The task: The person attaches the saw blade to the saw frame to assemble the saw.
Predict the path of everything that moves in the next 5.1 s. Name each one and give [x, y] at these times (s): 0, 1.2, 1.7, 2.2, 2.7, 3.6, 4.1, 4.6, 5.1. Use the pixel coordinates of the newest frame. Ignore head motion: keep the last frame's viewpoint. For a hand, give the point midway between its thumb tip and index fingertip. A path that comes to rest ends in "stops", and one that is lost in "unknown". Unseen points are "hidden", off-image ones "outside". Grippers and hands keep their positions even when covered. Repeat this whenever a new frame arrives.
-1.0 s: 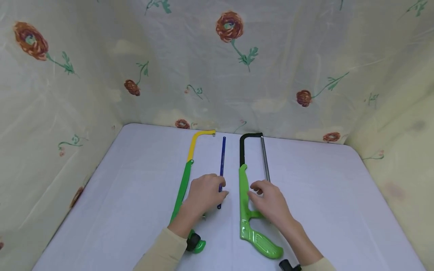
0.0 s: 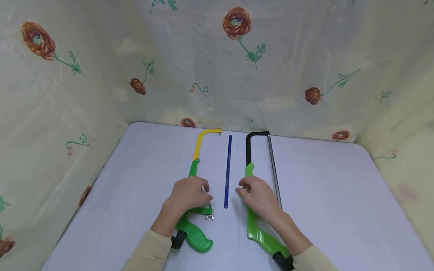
blue saw blade: [228, 172] [228, 172] [223, 171] [224, 170] [223, 170] [215, 170] stops
left hand: [219, 192] [215, 202] [214, 205] [214, 207] stops
right hand: [245, 183] [231, 190] [232, 194] [236, 195] stops

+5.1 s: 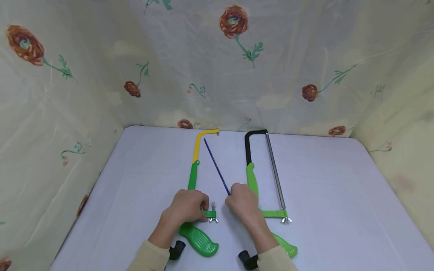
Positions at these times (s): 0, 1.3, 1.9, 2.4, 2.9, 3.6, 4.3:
right hand: [240, 196] [237, 191] [236, 188] [235, 187] [234, 187] [232, 187] [228, 188]

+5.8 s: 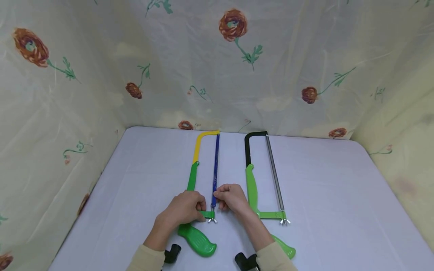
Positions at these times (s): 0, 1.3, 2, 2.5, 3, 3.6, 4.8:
right hand: [223, 190] [222, 191] [222, 191] [222, 192] [223, 192] [224, 194] [223, 215]

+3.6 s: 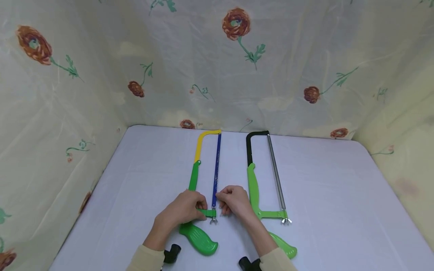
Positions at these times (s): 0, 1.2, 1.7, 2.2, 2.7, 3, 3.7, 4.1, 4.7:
right hand: [226, 193] [225, 214] stops

